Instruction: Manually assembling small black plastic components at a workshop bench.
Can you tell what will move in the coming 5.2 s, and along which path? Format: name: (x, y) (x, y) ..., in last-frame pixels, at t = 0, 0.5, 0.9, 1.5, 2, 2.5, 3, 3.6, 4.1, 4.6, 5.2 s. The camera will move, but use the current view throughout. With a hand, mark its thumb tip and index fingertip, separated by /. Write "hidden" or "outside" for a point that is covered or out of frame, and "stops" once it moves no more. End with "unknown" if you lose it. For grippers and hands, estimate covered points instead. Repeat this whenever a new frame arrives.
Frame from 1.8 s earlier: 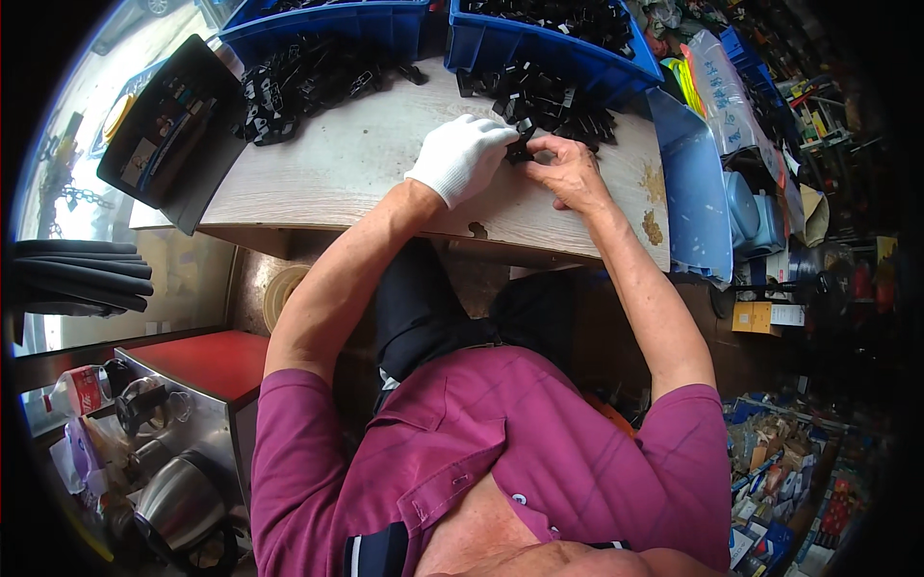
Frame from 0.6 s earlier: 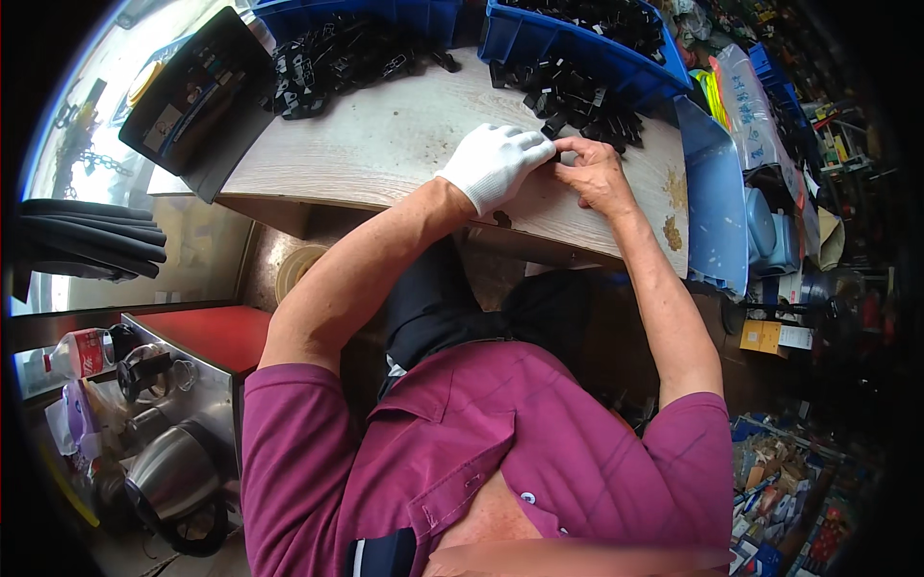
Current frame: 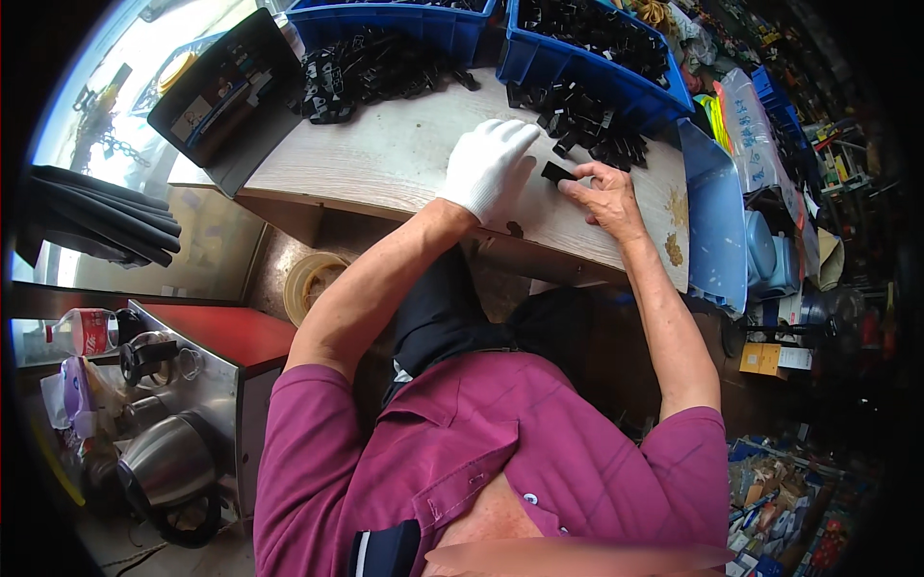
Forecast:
black plastic clip housing: (557, 175) (678, 177) hidden hidden hidden hidden hidden hidden hidden hidden hidden
black plastic insert: hidden (437, 93) (462, 102) (483, 124) (550, 160) (577, 181) (628, 176) (675, 174) (688, 207) stops
black plastic clip housing: hidden hidden (619, 171) (598, 173) (586, 176) (579, 187) (584, 189) (675, 174) (688, 207) stops
black plastic insert: (466, 79) (466, 79) (466, 79) (466, 79) (466, 79) (466, 79) (466, 79) hidden hidden (492, 114) (494, 117)
black plastic clip housing: hidden hidden hidden hidden hidden hidden hidden hidden (624, 162) (596, 156) (596, 158)
left hand: (524, 157)/(532, 128) (426, 105)/(427, 98) (451, 112)/(450, 103) (471, 130)/(478, 116) (533, 167)/(543, 152) (562, 186)/(579, 179) (560, 196)/(579, 181) (466, 96)/(478, 83) (481, 126)/(502, 116) (483, 107)/(482, 105) (485, 124)/(493, 111)
right hand: (563, 184)/(570, 178) (678, 182)/(675, 189) (635, 170)/(639, 176) (606, 183)/(611, 180) (590, 189)/(597, 185) (574, 196)/(576, 185) (579, 199)/(575, 185) (672, 179)/(672, 187) (613, 165)/(617, 154) (597, 164)/(603, 153) (594, 166)/(604, 155)

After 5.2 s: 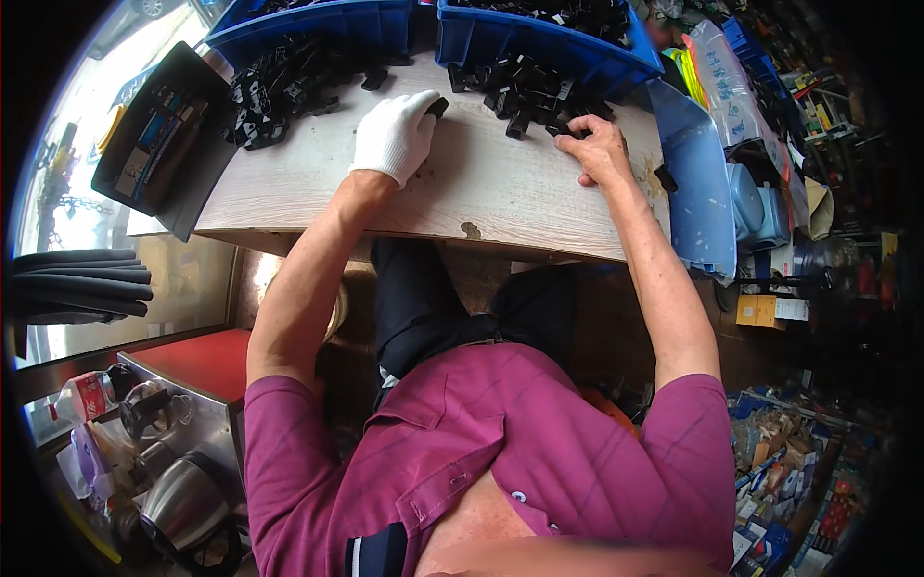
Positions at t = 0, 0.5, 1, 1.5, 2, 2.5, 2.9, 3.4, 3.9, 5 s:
black plastic insert: (437, 107) (518, 132) (506, 154) (515, 163) (569, 149) (615, 141) hidden hidden hidden hidden
black plastic clip housing: (560, 131) (527, 145) (513, 160) (518, 165) (518, 166) (614, 140) hidden hidden hidden hidden
black plastic insert: (325, 107) (325, 107) (325, 107) (325, 107) (325, 107) (333, 101) (383, 109) (405, 110) (462, 148) hidden
black plastic clip housing: hidden hidden hidden hidden hidden hidden hidden (580, 125) (564, 157) (554, 173)
left hand: (431, 114)/(438, 99) (509, 140)/(514, 121) (491, 157)/(505, 145) (498, 165)/(515, 154) (489, 181)/(504, 161) (323, 108)/(319, 102) (369, 117)/(371, 102) (395, 116)/(401, 103) (454, 157)/(457, 134) (526, 186)/(545, 166)
right hand: (559, 141)/(569, 127) (520, 158)/(523, 149) (501, 174)/(506, 155) (509, 177)/(506, 156) (508, 178)/(505, 159) (613, 149)/(616, 151) (609, 136)/(614, 140) (580, 126)/(588, 130) (568, 160)/(577, 151) (546, 186)/(540, 166)

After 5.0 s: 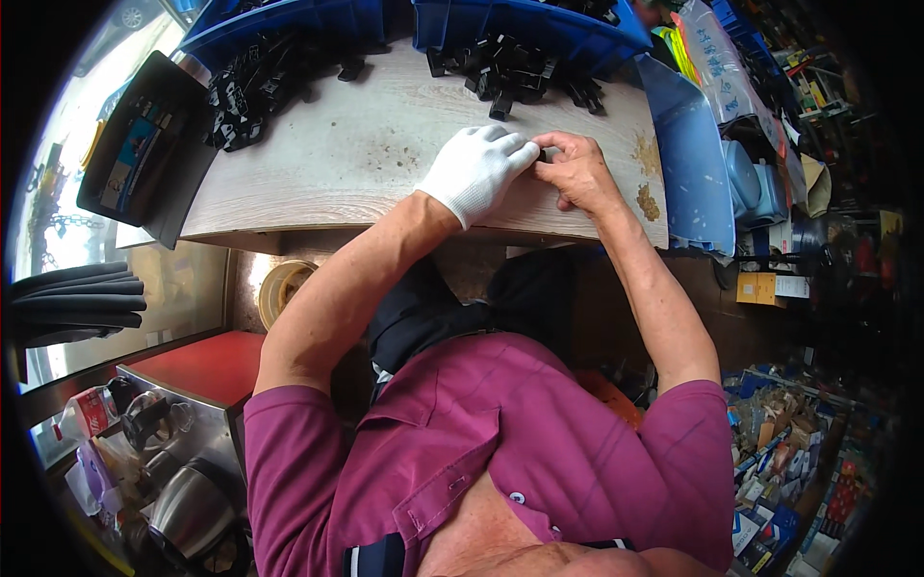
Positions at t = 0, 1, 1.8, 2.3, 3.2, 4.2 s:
black plastic clip housing: (543, 154) (648, 141) hidden hidden hidden hidden
black plastic insert: (351, 68) hidden hidden (420, 126) (452, 130) (511, 134)
black plastic clip housing: hidden (595, 105) (588, 107) (575, 118) (556, 132) (528, 145)
left hand: (514, 169)/(532, 148) (376, 82)/(379, 79) (418, 126)/(417, 123) (410, 132)/(413, 121) (450, 139)/(453, 120) (501, 140)/(511, 123)
right hand: (534, 168)/(528, 148) (650, 129)/(654, 135) (583, 117)/(593, 128) (574, 128)/(586, 102) (565, 142)/(565, 115) (528, 157)/(528, 141)

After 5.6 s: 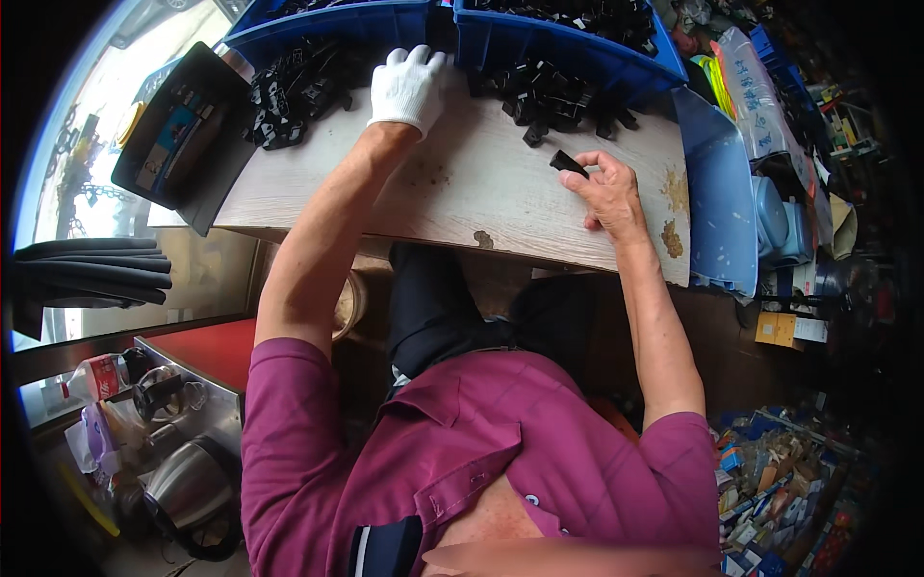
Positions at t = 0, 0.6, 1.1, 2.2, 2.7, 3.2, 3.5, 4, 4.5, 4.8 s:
black plastic insert: (566, 163) (583, 156) (607, 162) hidden hidden hidden hidden hidden hidden hidden
black plastic clip housing: (569, 164) (584, 157) (607, 162) hidden hidden hidden hidden hidden hidden hidden
black plastic insert: hidden (437, 88) (425, 93) (475, 111) (536, 134) (553, 151) (549, 149) (542, 146) (547, 144) (590, 147)
black plastic clip housing: hidden hidden hidden (556, 133) (545, 141) (555, 154) (557, 154) (545, 147) (550, 145) (590, 147)
left hand: (428, 77)/(441, 57) (420, 88)/(437, 70) (417, 81)/(410, 87) (467, 116)/(473, 102) (521, 134)/(533, 118) (531, 148)/(551, 141) (529, 160)/(550, 144) (388, 107)/(399, 82) (399, 119)/(412, 102) (406, 103)/(421, 93)
right hand: (562, 174)/(572, 167) (580, 165)/(586, 162) (610, 169)/(612, 168) (531, 136)/(547, 131) (535, 151)/(541, 136) (544, 164)/(538, 145) (546, 165)/(540, 147) (537, 157)/(548, 149) (540, 155)/(553, 148) (591, 153)/(597, 153)

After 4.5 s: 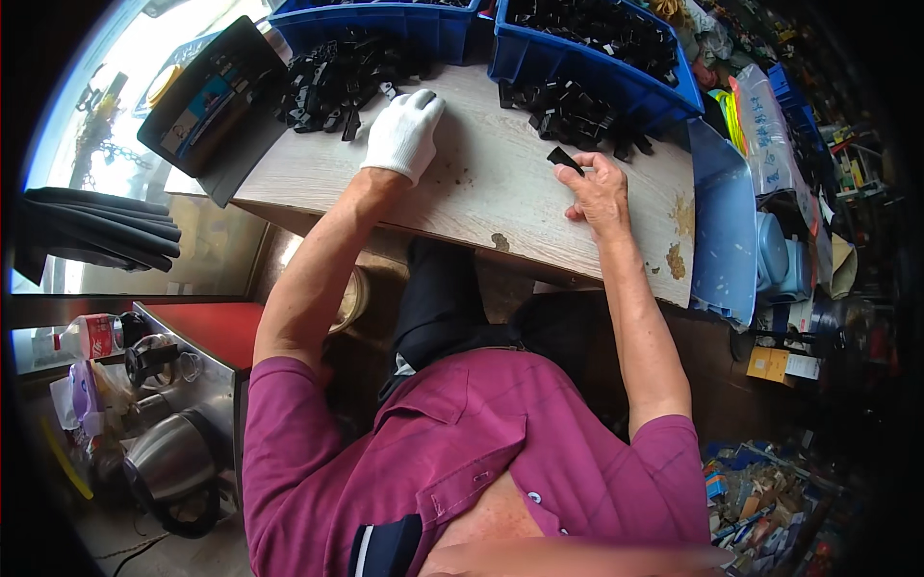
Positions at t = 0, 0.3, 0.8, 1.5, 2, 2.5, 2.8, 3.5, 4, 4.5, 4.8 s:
black plastic insert: (563, 159) (604, 165) hidden hidden hidden hidden hidden hidden hidden hidden hidden
black plastic clip housing: (566, 160) (604, 165) hidden hidden hidden hidden hidden hidden hidden hidden hidden
black plastic insert: hidden hidden (461, 108) (478, 109) (482, 113) (478, 114) (466, 101) (499, 125) (526, 146) (546, 169) (552, 177)
black plastic clip housing: hidden hidden hidden hidden (593, 149) (571, 180) (570, 179) (560, 177) (545, 177) (548, 179) (552, 183)
left hand: (425, 120)/(439, 106) (433, 106)/(448, 97) (452, 105)/(444, 105) (468, 109)/(457, 115) (471, 113)/(479, 105) (467, 106)/(462, 109) (459, 101)/(460, 94) (471, 128)/(485, 116) (519, 153)/(520, 128) (533, 173)/(543, 155) (537, 177)/(548, 168)
right hand: (557, 168)/(569, 164) (605, 171)/(610, 172) (646, 163)/(658, 157) (588, 139)/(594, 136) (589, 147)/(591, 152) (578, 178)/(581, 192) (578, 179)/(584, 186) (568, 180)/(575, 182) (553, 182)/(556, 192) (550, 184)/(556, 160) (552, 187)/(552, 170)

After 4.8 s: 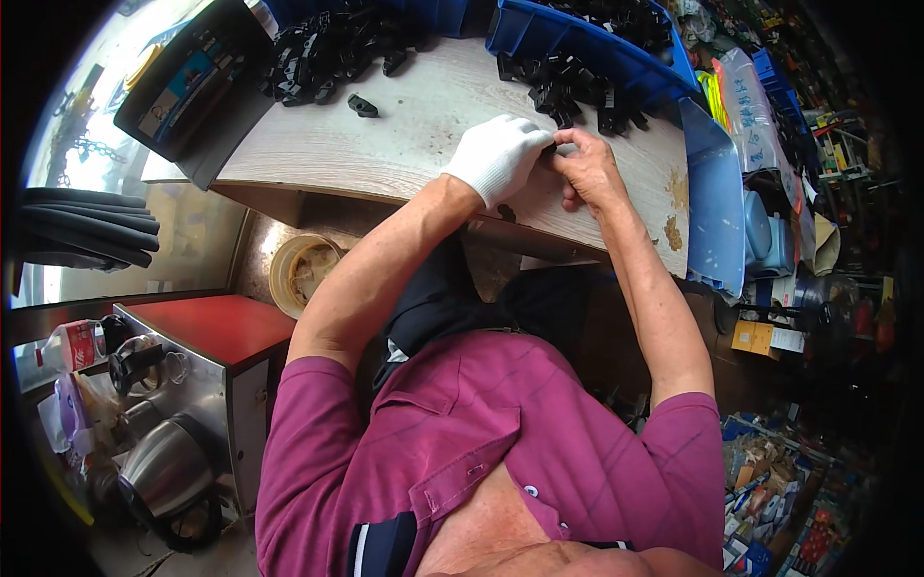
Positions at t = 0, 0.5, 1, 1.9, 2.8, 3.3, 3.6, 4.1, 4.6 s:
black plastic insert: (549, 149) (544, 143) (595, 138) hidden hidden hidden hidden hidden hidden
black plastic clip housing: (549, 154) (545, 146) (595, 138) hidden hidden hidden hidden hidden hidden
black plastic insert: (362, 105) (362, 105) (363, 112) (418, 106) (472, 113) (519, 108) (535, 121) (532, 125) (529, 129)
black plastic clip housing: hidden hidden hidden (560, 122) (537, 129) (531, 123) (539, 126) (546, 131) (531, 131)
left hand: (535, 148)/(545, 139) (522, 159)/(531, 142) (351, 111)/(367, 88) (414, 110)/(410, 101) (464, 120)/(470, 106) (503, 113)/(513, 97) (518, 120)/(537, 109) (517, 132)/(542, 121) (509, 134)/(519, 111)
right hand: (549, 159)/(548, 142) (542, 163)/(536, 140) (597, 147)/(604, 148) (560, 116)/(566, 124) (537, 134)/(543, 144) (534, 132)/(541, 116) (537, 137)/(536, 123) (540, 144)/(535, 125) (535, 142)/(541, 134)

